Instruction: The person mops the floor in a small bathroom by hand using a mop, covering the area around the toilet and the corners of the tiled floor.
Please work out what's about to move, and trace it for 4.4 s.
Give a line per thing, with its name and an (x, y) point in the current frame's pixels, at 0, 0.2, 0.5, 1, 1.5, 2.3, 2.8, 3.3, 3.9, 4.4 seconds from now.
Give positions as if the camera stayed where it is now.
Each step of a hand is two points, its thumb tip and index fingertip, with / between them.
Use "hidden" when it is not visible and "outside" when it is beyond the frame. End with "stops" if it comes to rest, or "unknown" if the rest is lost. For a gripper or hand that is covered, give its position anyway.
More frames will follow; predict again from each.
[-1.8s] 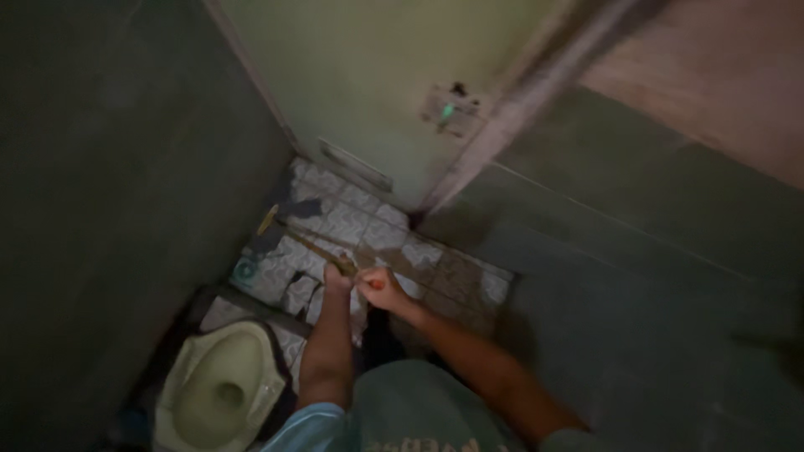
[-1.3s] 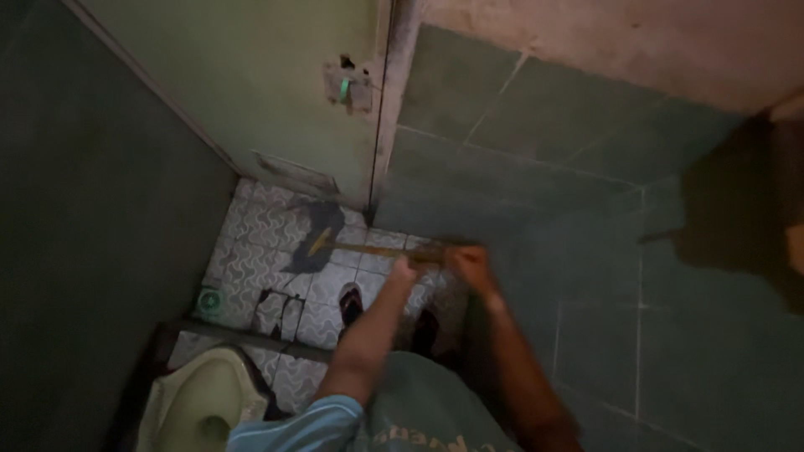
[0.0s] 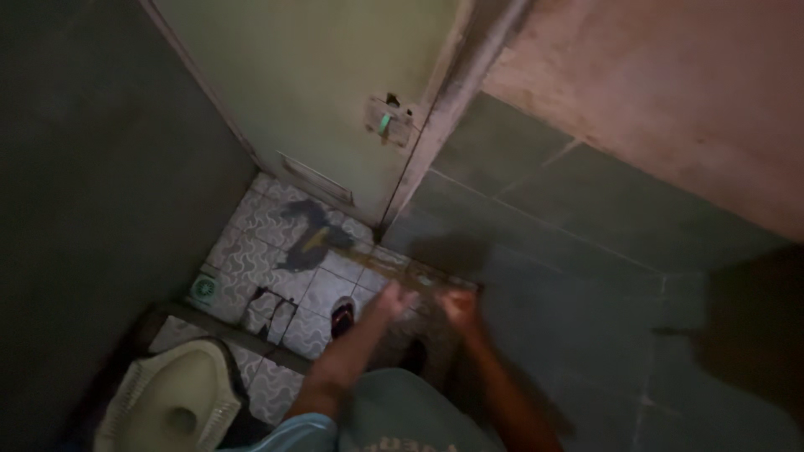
mop with gray head and yellow handle: (342, 250) (363, 247) (309, 246) (243, 242) (345, 273) (239, 271) (297, 279) (326, 277) (244, 276) (335, 266)
left hand: (397, 267)/(408, 267) (425, 267)/(436, 268) (369, 263)/(380, 263) (283, 242)/(295, 243) (425, 272)/(441, 274) (297, 263)/(311, 261) (375, 267)/(386, 267) (406, 286)/(418, 287) (298, 256)/(312, 261) (408, 262)/(420, 267)
right hand: (438, 292)/(437, 298) (468, 295)/(464, 306) (399, 296)/(399, 297) (303, 277)/(308, 277) (463, 289)/(456, 298) (319, 286)/(324, 294) (410, 285)/(407, 294) (449, 302)/(441, 309) (312, 288)/(314, 291) (458, 265)/(452, 277)

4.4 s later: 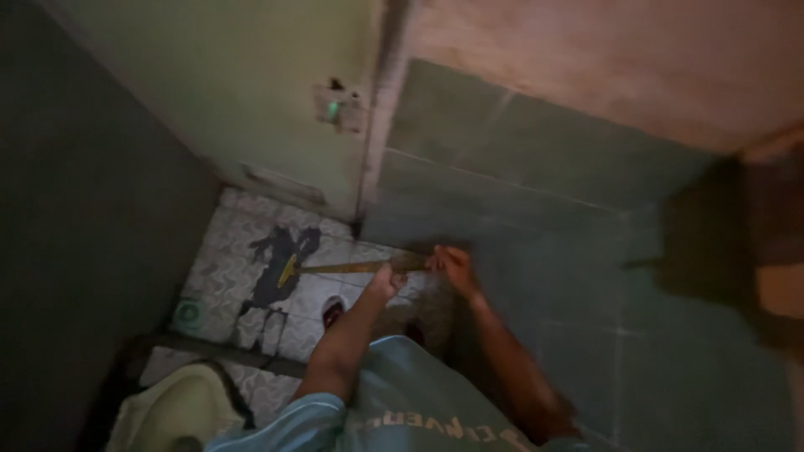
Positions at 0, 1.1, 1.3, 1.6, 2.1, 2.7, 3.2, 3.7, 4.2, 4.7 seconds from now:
mop with gray head and yellow handle: (318, 270) (225, 290) (265, 282) (330, 279) (257, 274) (281, 274) (322, 262) (212, 294) (314, 268) (322, 269)
left hand: (390, 255)/(402, 258) (285, 274)/(299, 273) (349, 264)/(364, 263) (411, 271)/(423, 274) (325, 263)/(333, 269) (355, 260)/(363, 265) (409, 266)/(417, 272) (279, 291)/(292, 289) (383, 269)/(394, 266) (405, 292)/(411, 291)
right hand: (437, 249)/(433, 261) (311, 298)/(306, 292) (383, 269)/(375, 270) (450, 266)/(442, 270) (353, 270)/(347, 267) (390, 261)/(385, 265) (454, 269)/(444, 270) (307, 306)/(301, 297) (428, 265)/(430, 264) (451, 302)/(444, 300)

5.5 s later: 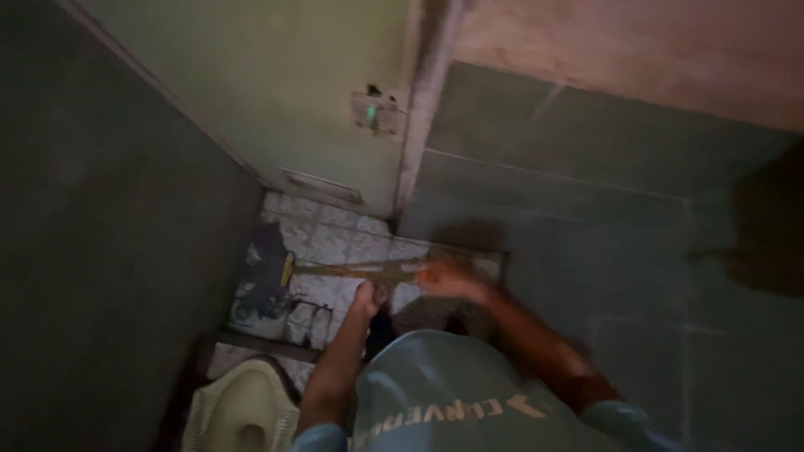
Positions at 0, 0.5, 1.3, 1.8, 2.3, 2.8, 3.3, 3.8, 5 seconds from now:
mop with gray head and yellow handle: (312, 270) (378, 264) (290, 259) (378, 251) (340, 259) (276, 256) (369, 249) (327, 259) (368, 258)
left hand: (381, 268)/(388, 273) (458, 260)/(470, 267) (331, 260)/(339, 266) (453, 235)/(463, 243) (390, 255)/(399, 259) (328, 264)/(337, 264) (434, 252)/(440, 257) (396, 265)/(398, 269) (445, 263)/(451, 268)
right hand: (421, 284)/(421, 278) (519, 279)/(517, 275) (365, 285)/(367, 278) (507, 251)/(501, 242) (427, 276)/(430, 271) (359, 289)/(355, 276) (472, 258)/(469, 254) (428, 279)/(426, 274) (485, 272)/(491, 275)

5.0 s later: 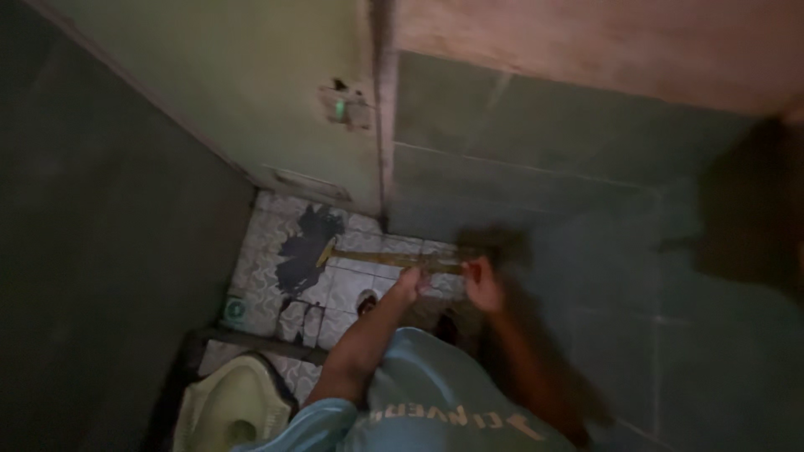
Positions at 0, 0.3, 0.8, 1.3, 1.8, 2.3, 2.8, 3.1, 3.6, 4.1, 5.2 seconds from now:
mop with gray head and yellow handle: (349, 255) (283, 253) (312, 245) (358, 240) (259, 263) (318, 270) (321, 259) (281, 264) (285, 260) (325, 259) (314, 274)
left hand: (428, 257)/(435, 262) (343, 256)/(351, 257) (387, 242)/(394, 242) (446, 249)/(453, 251) (319, 262)/(333, 259) (400, 250)/(407, 257) (403, 248)/(410, 257) (335, 250)/(351, 250) (366, 240)/(389, 245) (379, 248)/(398, 248) (376, 255)/(385, 254)
right hand: (464, 264)/(471, 266) (370, 276)/(378, 272) (423, 256)/(424, 251) (493, 257)/(489, 258) (347, 288)/(344, 279) (434, 254)/(427, 263) (437, 258)/(427, 266) (359, 262)/(358, 265) (394, 240)/(392, 240) (434, 246)/(430, 254) (411, 254)/(409, 261)

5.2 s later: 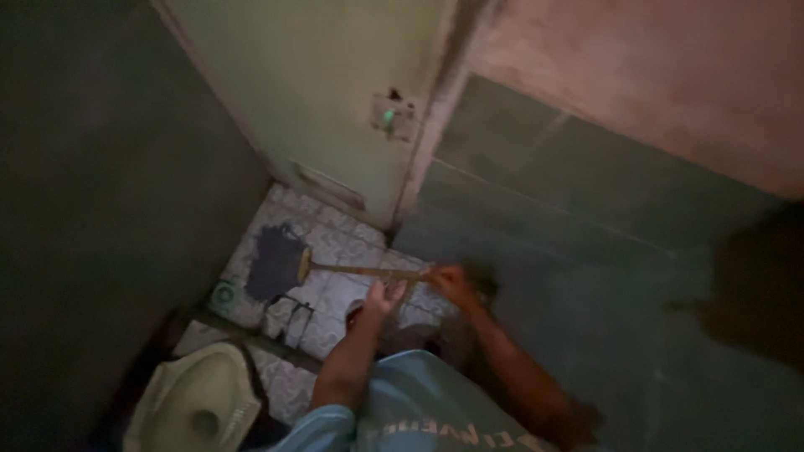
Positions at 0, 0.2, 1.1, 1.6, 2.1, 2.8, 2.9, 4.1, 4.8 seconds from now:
mop with gray head and yellow handle: (328, 267) (359, 267) (362, 272) (354, 257) (287, 244) (337, 256) (365, 258) (295, 244) (355, 240)
left hand: (390, 262)/(399, 263) (418, 262)/(425, 263) (417, 267)/(423, 267) (414, 262)/(419, 262) (348, 250)/(358, 250) (388, 262)/(395, 264) (408, 258)/(420, 263) (353, 250)/(358, 245) (426, 253)/(431, 249)
right hand: (427, 269)/(423, 275) (458, 278)/(455, 286) (458, 283)/(459, 291) (460, 275)/(463, 287) (371, 279)/(378, 287) (417, 277)/(418, 281) (445, 273)/(446, 277) (385, 273)/(385, 277) (469, 280)/(465, 284)

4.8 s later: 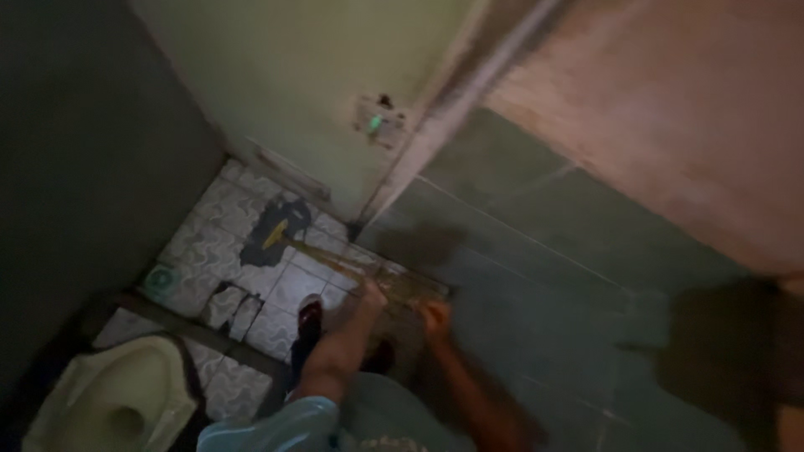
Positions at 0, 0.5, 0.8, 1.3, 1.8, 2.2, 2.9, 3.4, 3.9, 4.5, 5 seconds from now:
mop with gray head and yellow handle: (304, 249) (199, 239) (224, 257) (300, 267) (237, 277) (207, 274) (292, 284) (273, 263) (284, 276) (279, 274) (235, 260)
left hand: (378, 266)/(383, 262) (260, 238)/(265, 233) (301, 251)/(304, 247) (366, 269)/(368, 266) (306, 257)/(313, 252) (281, 264)/(289, 259) (349, 278)/(361, 276) (320, 236)/(333, 236) (340, 273)/(354, 277) (305, 273)/(323, 277) (309, 283)/(318, 285)
right hand: (419, 299)/(414, 303) (291, 276)/(296, 280) (334, 287)/(341, 289) (411, 299)/(408, 305) (353, 288)/(357, 294) (322, 302)/(338, 303) (393, 313)/(398, 322) (340, 246)/(345, 258) (369, 308)/(374, 323) (337, 320)/(333, 321) (321, 317)/(324, 319)

